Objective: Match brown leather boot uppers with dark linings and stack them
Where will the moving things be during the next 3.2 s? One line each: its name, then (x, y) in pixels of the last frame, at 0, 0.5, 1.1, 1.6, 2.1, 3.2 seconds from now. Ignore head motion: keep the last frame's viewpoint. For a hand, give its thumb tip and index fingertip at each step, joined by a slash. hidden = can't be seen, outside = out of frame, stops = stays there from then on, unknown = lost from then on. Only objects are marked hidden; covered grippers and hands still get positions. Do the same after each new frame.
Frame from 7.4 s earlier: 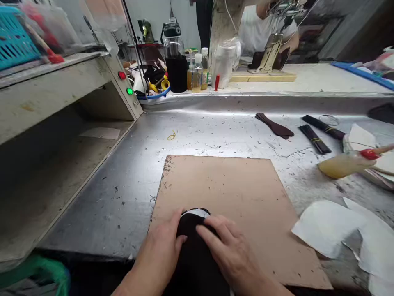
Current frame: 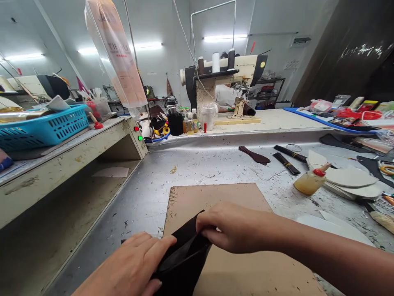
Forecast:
brown leather boot upper with dark lining: (183, 260) (183, 269) (168, 265) (191, 269) (180, 236) (201, 214)
left hand: (157, 278)/(181, 249) (158, 275)/(164, 280) (145, 260)/(154, 272) (163, 295)/outside (147, 198)/(135, 220) (188, 226)/(192, 216)
right hand: (209, 235)/(203, 243) (196, 240)/(202, 246) (198, 262)/(191, 251) (203, 274)/(199, 262) (219, 181)/(219, 210) (218, 223)/(214, 223)

